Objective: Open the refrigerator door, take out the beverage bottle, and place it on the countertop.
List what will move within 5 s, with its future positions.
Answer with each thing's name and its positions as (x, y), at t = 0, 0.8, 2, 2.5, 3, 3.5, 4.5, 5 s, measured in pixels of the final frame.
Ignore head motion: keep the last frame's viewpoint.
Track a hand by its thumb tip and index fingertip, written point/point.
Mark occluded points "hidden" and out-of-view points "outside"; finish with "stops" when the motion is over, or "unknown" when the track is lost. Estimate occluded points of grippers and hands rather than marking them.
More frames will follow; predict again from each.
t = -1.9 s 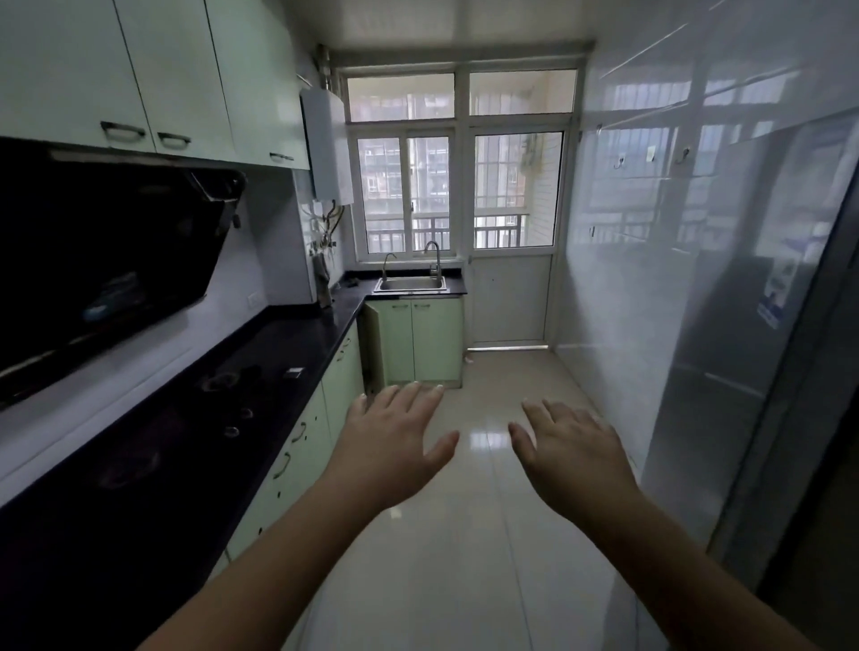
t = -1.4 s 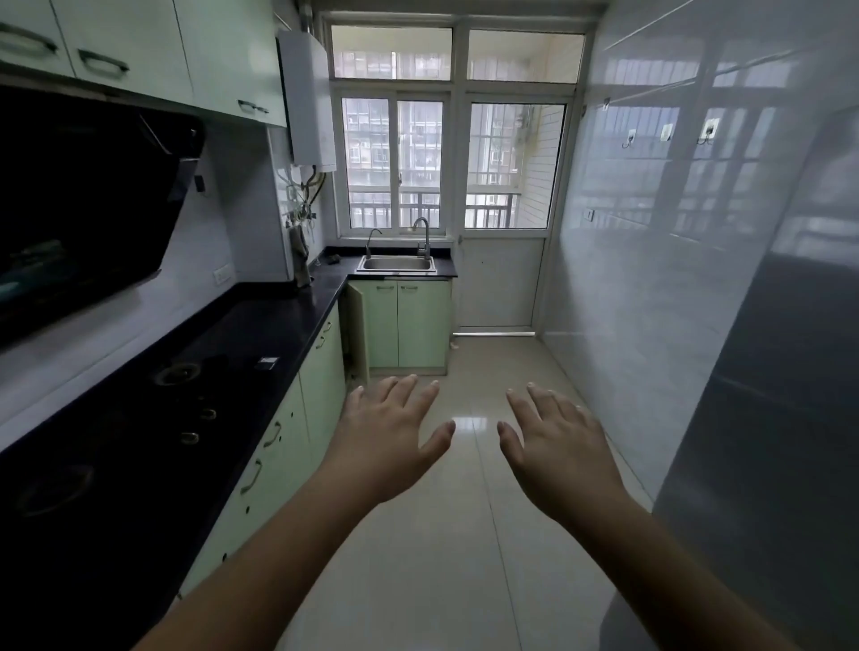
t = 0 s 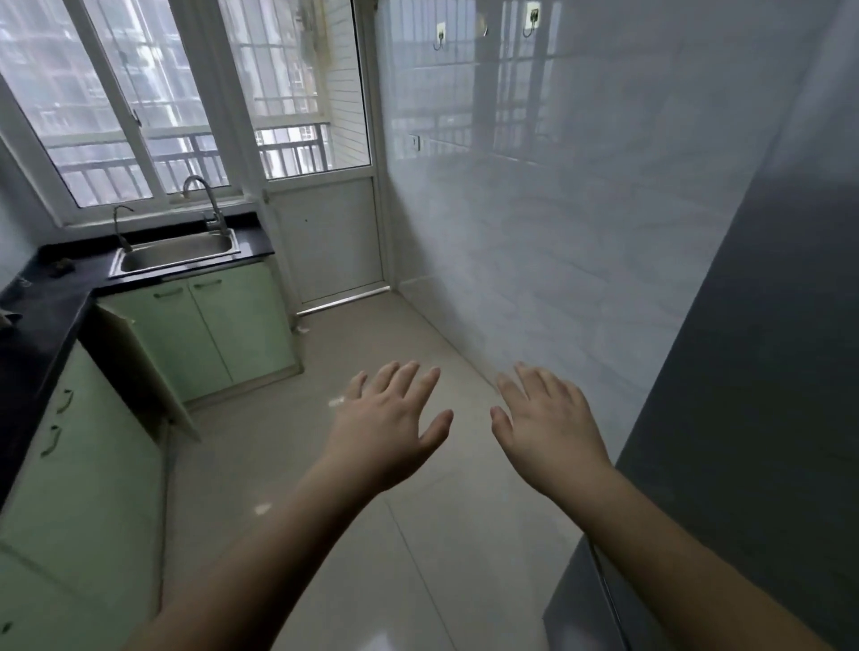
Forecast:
dark gray upper refrigerator door: (758, 389) (758, 389) (758, 389) (758, 389) outside outside outside outside
left hand: (451, 407)/(437, 358) (483, 333)/(501, 311) (558, 339)/(599, 345) (581, 374)/(622, 367) (578, 392)/(617, 386) (570, 395)/(616, 377) (473, 492)/(504, 477) outside
right hand: (493, 401)/(498, 365) (523, 347)/(542, 333) (603, 362)/(632, 355) (635, 376)/(663, 359) (670, 378)/(696, 356) (617, 389)/(638, 363) (343, 518)/(362, 563) outside

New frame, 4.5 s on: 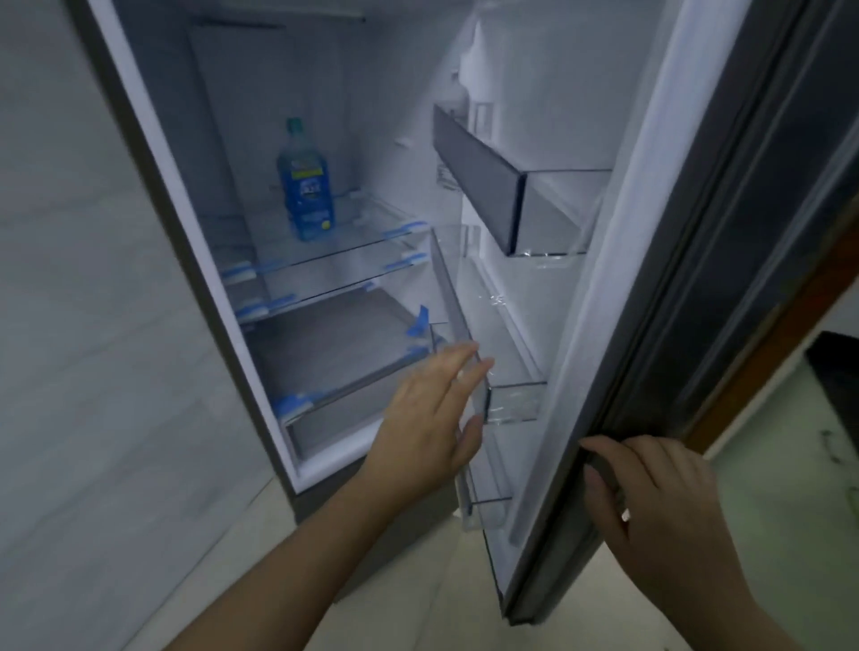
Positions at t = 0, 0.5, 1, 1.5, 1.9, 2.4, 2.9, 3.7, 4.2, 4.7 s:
dark gray upper refrigerator door: (591, 268) (676, 251) (677, 241) (479, 190) stops
blue beverage bottle: (306, 185) (306, 185) (306, 185) (306, 185) (306, 185) (306, 185) (306, 185) (307, 190) (319, 185) (323, 217)
left hand: (477, 413)/(482, 360) (608, 418)/(629, 359) (535, 375)/(530, 324) (437, 322)/(416, 281) (346, 245)/(322, 212) (313, 194)/(275, 152) (326, 171)/(267, 137) (320, 178)/(293, 170) (332, 168)/(302, 162) (330, 208)/(313, 183)
right hand: (592, 471)/(590, 444) (711, 362)/(691, 338) (664, 344)/(668, 317) (572, 291)/(570, 275) (429, 236)/(426, 213) (357, 206)/(358, 192) (340, 190)/(341, 170) (354, 204)/(347, 209) (349, 204)/(333, 225) (350, 226)/(337, 240)

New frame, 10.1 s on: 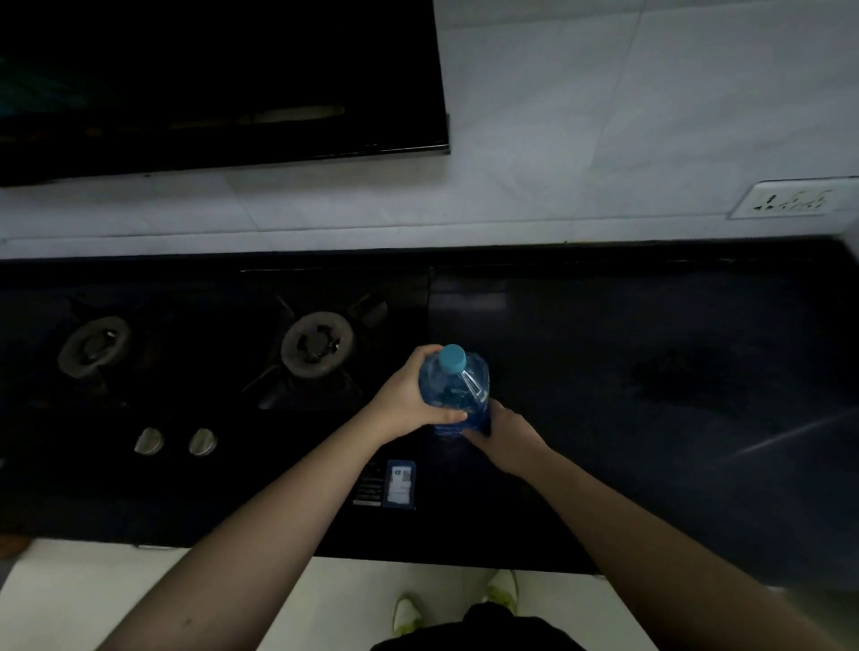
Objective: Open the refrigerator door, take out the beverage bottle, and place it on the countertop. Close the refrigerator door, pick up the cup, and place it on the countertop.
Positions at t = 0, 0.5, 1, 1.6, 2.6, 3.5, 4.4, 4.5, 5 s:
left hand: (465, 419)/(448, 352) (442, 424)/(418, 388) (382, 481)/(363, 444) outside/(143, 645) outside outside outside outside outside
right hand: (464, 429)/(477, 407) (467, 438)/(478, 453) (426, 471)/(441, 451) outside/(232, 608) outside outside outside outside outside

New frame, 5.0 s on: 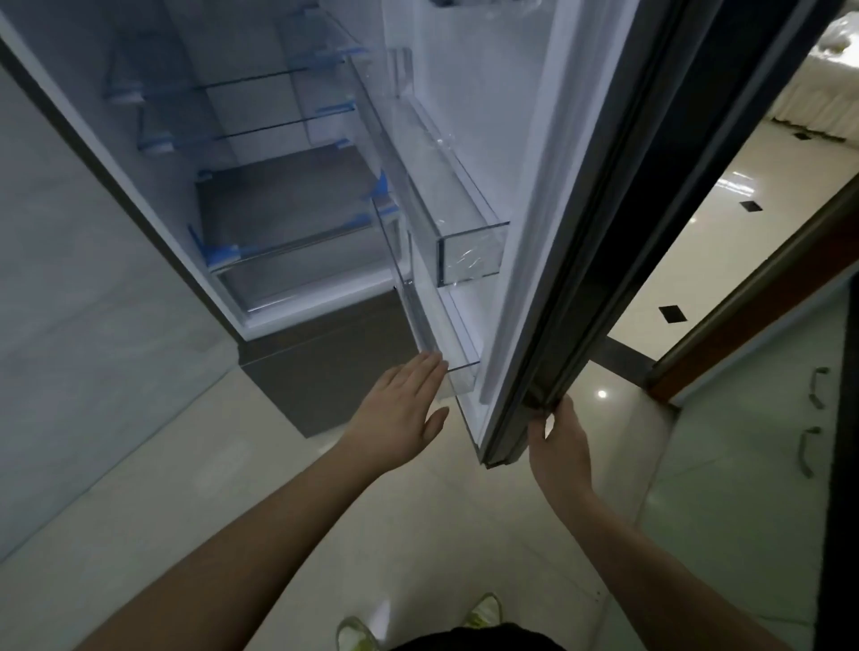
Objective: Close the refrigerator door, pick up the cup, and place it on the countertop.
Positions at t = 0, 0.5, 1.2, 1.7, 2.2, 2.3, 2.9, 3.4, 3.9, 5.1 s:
dark gray upper refrigerator door: (517, 195) (338, 178) (42, 99) (92, 24) outside outside (210, 43) stops
left hand: (444, 407)/(440, 366) (366, 415)/(364, 355) (170, 319)/(138, 251) (153, 285)/(96, 193) (153, 231)/(93, 164) (157, 218)/(104, 160) (142, 181)/(104, 136) (166, 250)/(168, 235) (360, 284)/(361, 250) (808, 357)/(813, 335)
right hand: (536, 411)/(540, 392) (387, 440)/(404, 407) (248, 346)/(255, 294) (169, 189)/(132, 102) (178, 151)/(140, 83) (179, 143)/(152, 80) (184, 149)/(181, 110) (233, 252)/(247, 226) (385, 310)/(406, 281) (820, 379)/(844, 369)

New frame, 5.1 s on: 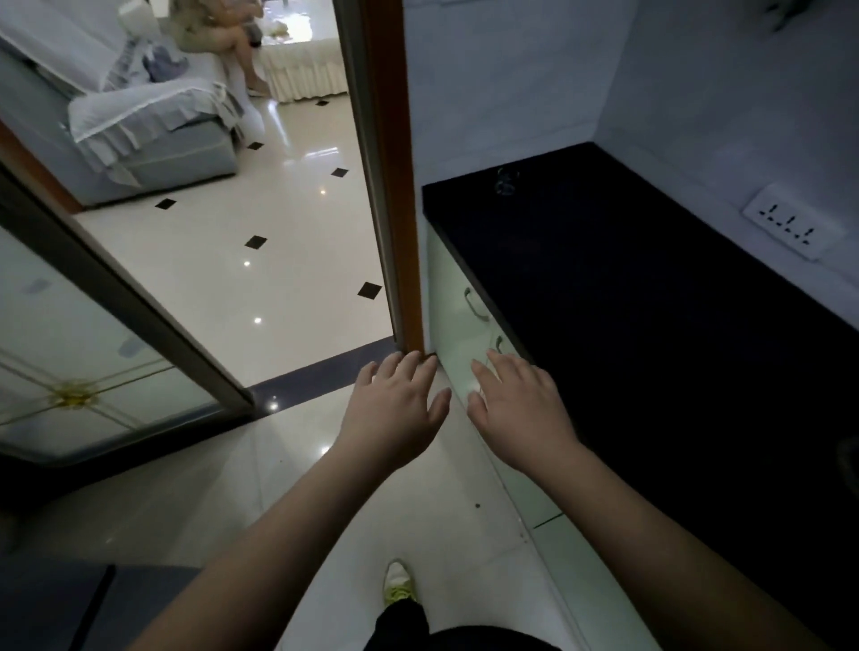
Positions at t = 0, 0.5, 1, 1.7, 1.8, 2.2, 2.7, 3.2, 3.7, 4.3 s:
small clear glass cup: (505, 180) (505, 180) (505, 180) (505, 180) (505, 180) (505, 180) (508, 180) (509, 174) (535, 153) (559, 162)
left hand: (450, 385)/(437, 348) (467, 298)/(467, 273) (510, 224)/(509, 211) (499, 176)/(501, 164) (497, 173)/(499, 162) (496, 186)/(496, 178) (501, 194)/(497, 198) (505, 186)/(507, 190) (518, 160)/(520, 168) (543, 157)/(533, 166)
right hand: (471, 388)/(474, 354) (489, 312)/(499, 288) (532, 244)/(543, 226) (525, 190)/(538, 179) (516, 178)/(530, 176) (516, 168)/(529, 172) (523, 179)/(538, 176) (527, 184)/(541, 175) (550, 170)/(551, 173) (565, 173)/(564, 173)

